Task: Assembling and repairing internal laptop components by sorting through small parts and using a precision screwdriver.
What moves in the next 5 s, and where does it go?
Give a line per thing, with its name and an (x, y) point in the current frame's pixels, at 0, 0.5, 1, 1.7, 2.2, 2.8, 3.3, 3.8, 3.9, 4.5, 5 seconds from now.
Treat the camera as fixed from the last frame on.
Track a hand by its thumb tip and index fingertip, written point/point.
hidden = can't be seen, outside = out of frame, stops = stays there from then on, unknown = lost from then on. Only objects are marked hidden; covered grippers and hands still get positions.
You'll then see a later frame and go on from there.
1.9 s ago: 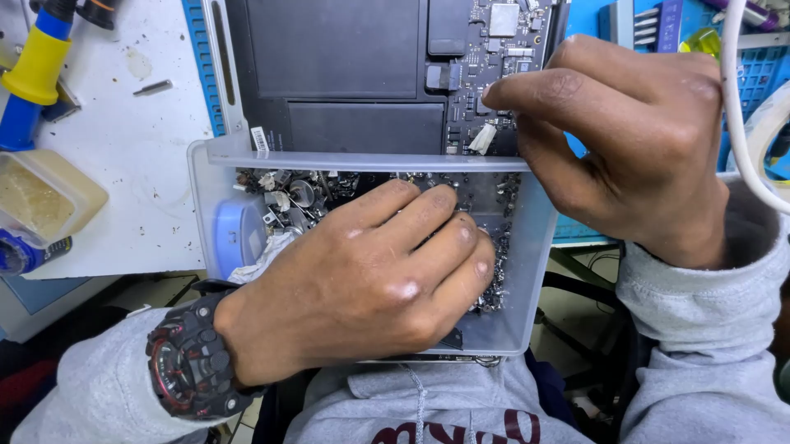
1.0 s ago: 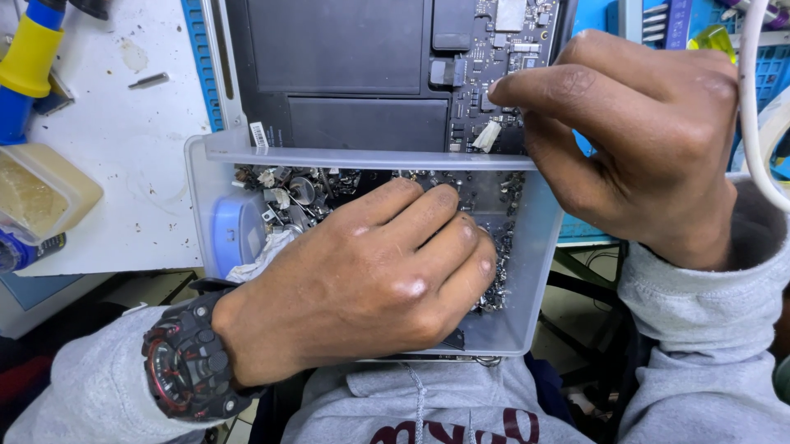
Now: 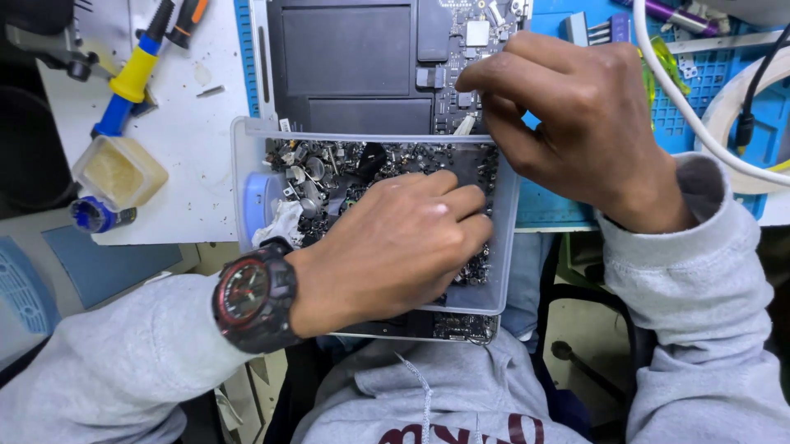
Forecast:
tiny dark screw: hidden hidden hidden hidden (437, 273) (403, 274) hidden hidden hidden hidden hidden
left hand: (462, 232)/(452, 244) (469, 224)/(461, 235) (462, 234)/(461, 238) (478, 240)/(472, 233) (422, 271)/(430, 272) (390, 265)/(408, 277) (452, 280)/(443, 274) (442, 200)/(444, 221) (449, 202)/(439, 226) (470, 248)/(436, 265) (432, 204)/(404, 251)

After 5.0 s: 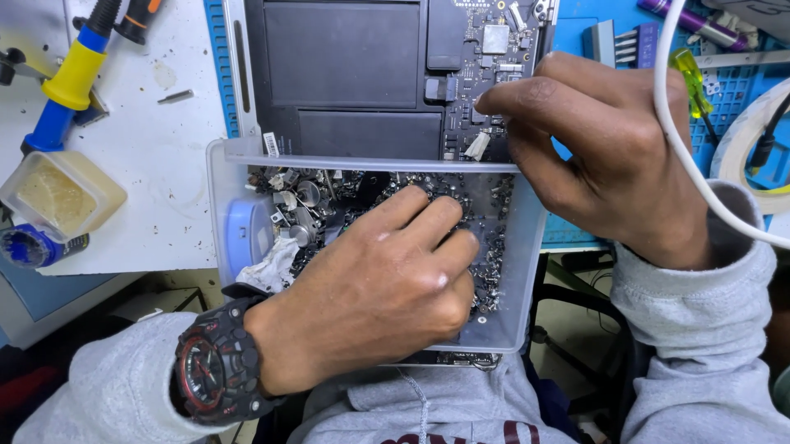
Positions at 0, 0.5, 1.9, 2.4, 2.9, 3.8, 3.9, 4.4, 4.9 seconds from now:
left hand: (447, 245)/(417, 297) (480, 318)/(432, 334) (491, 286)/(454, 316) (489, 296)/(511, 283) (490, 237)/(475, 259) (474, 221)/(465, 242) (484, 226)/(468, 244) (497, 250)/(491, 253) (474, 260)/(478, 270)
right hand: (522, 96)/(488, 104) (518, 98)/(488, 106) (524, 102)/(492, 110) (522, 101)/(489, 109) (526, 102)/(489, 110) (534, 101)/(512, 120) (530, 105)/(513, 120) (532, 100)/(511, 122) (522, 99)/(491, 106)

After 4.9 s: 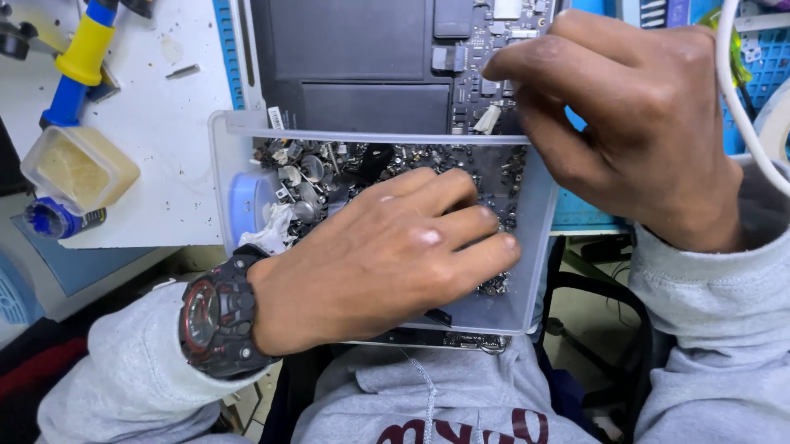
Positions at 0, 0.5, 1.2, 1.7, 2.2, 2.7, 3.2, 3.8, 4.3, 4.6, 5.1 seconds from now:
left hand: (479, 239)/(482, 249) (470, 226)/(461, 252) (499, 277)/(516, 262) (502, 268)/(517, 252) (499, 260)/(501, 260) (475, 264)/(446, 291) (460, 273)/(418, 304) (465, 306)/(465, 320) (477, 268)/(476, 290) (474, 279)/(474, 295) (475, 273)/(482, 287)

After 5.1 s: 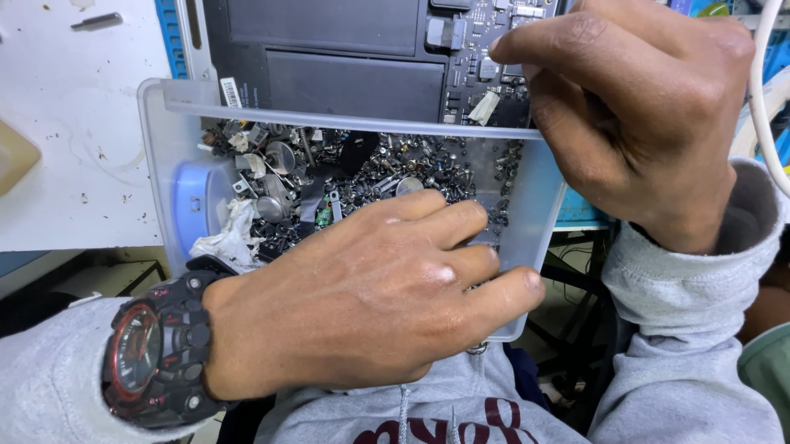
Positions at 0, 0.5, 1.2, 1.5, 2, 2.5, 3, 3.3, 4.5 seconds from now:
left hand: (479, 280)/(486, 295) (471, 297)/(490, 304) (493, 288)/(506, 281) (478, 301)/(497, 305) (502, 281)/(500, 286) (466, 249)/(456, 271) (505, 267)/(506, 279) outside (497, 321)/(516, 281)
right hand: (543, 50)/(505, 58) (541, 50)/(506, 58) (546, 53)/(508, 61) (549, 53)/(510, 61) (547, 53)/(511, 65) (551, 54)/(518, 52) (556, 51)/(532, 61) (558, 60)/(535, 55) (540, 54)/(506, 48)

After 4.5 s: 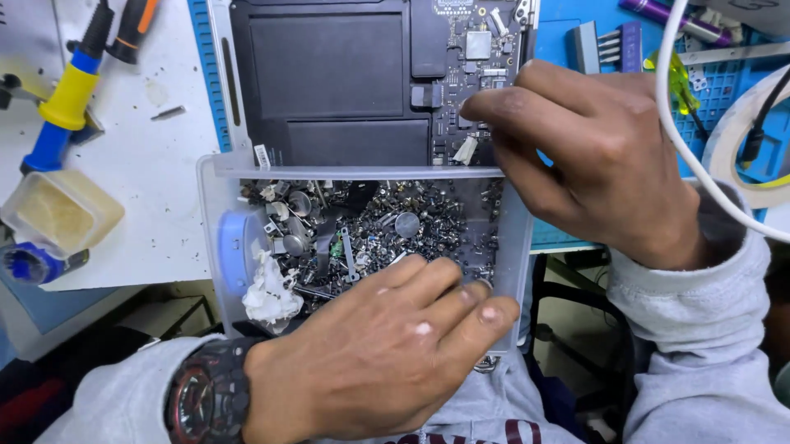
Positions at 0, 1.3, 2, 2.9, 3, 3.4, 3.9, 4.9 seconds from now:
left hand: (483, 340)/(502, 304) (480, 376)/(506, 274) (479, 383)/(504, 265) (466, 356)/(529, 289) (462, 315)/(531, 278) (476, 344)/(551, 275) (475, 386)/(550, 269) (486, 380)/(544, 248)

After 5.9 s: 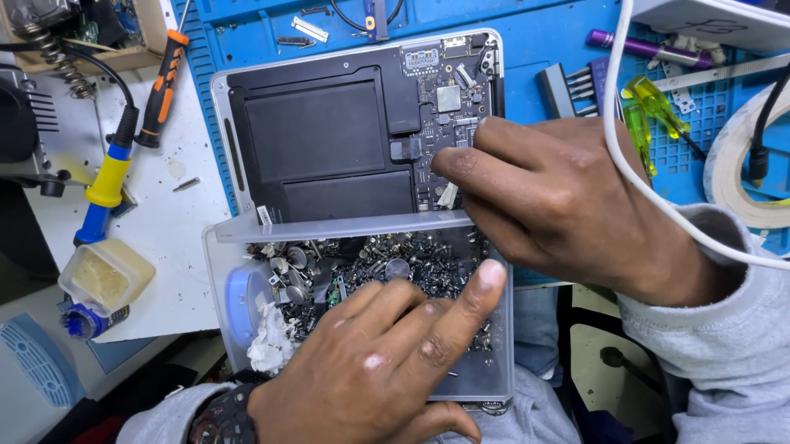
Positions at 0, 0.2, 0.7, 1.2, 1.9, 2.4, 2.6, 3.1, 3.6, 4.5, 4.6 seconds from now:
left hand: (497, 435)/(488, 280) (489, 439)/(493, 278) (497, 431)/(499, 282) outside/(500, 290) (485, 345)/(487, 321) (431, 342)/(446, 354) (440, 345)/(451, 357) (459, 337)/(457, 349) outside (443, 433)/(410, 416) (432, 432)/(388, 407)
right hand: (466, 169)/(447, 165) (466, 169)/(448, 168) (467, 168)/(450, 168) (471, 168)/(446, 168) (475, 167)/(468, 182) (474, 167)/(482, 182) (472, 165)/(486, 188) (479, 162)/(484, 188) (467, 173)/(473, 180) (474, 172)/(466, 182) (476, 174)/(456, 176)

